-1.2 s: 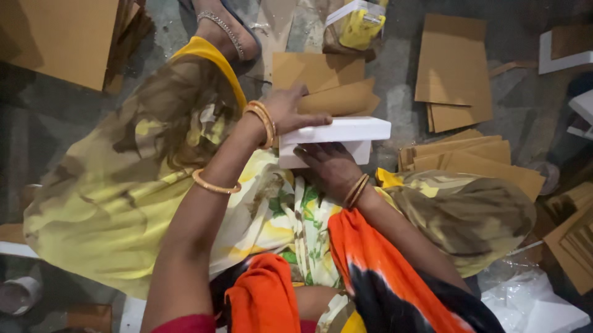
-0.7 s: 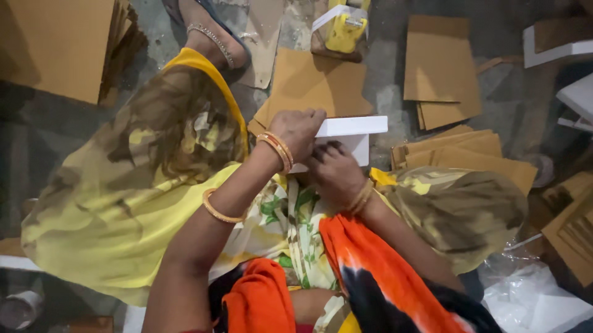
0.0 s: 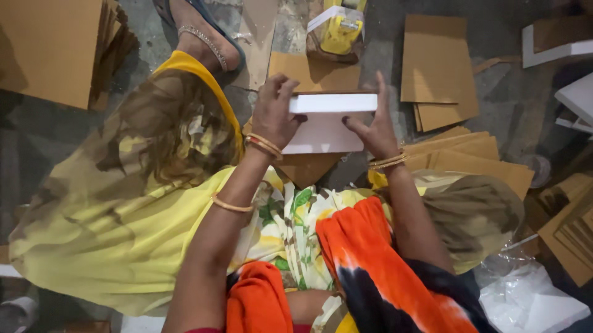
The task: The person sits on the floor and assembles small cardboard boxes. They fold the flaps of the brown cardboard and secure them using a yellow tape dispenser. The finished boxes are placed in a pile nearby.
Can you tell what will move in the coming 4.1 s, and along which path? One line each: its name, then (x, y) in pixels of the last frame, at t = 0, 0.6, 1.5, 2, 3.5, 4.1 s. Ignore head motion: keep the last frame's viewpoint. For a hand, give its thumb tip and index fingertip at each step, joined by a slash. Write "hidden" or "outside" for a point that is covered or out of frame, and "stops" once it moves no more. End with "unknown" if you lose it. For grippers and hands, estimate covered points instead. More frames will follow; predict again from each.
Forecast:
white foam box frame: (331, 115) (328, 107) (334, 104) (310, 102) (327, 90) (322, 93)
brown cardboard sheet: (434, 58) (434, 58) (453, 50) (337, 111) (322, 120) (319, 125)
left hand: (306, 119)/(296, 82) (305, 110)/(293, 85) (324, 108)/(312, 86) (312, 95)/(309, 77) (300, 111)/(299, 74) (301, 109)/(273, 85)
right hand: (345, 123)/(377, 77) (357, 102)/(367, 81) (444, 70)/(451, 49) (356, 139)/(346, 128) (347, 101)/(362, 79) (343, 105)/(364, 80)

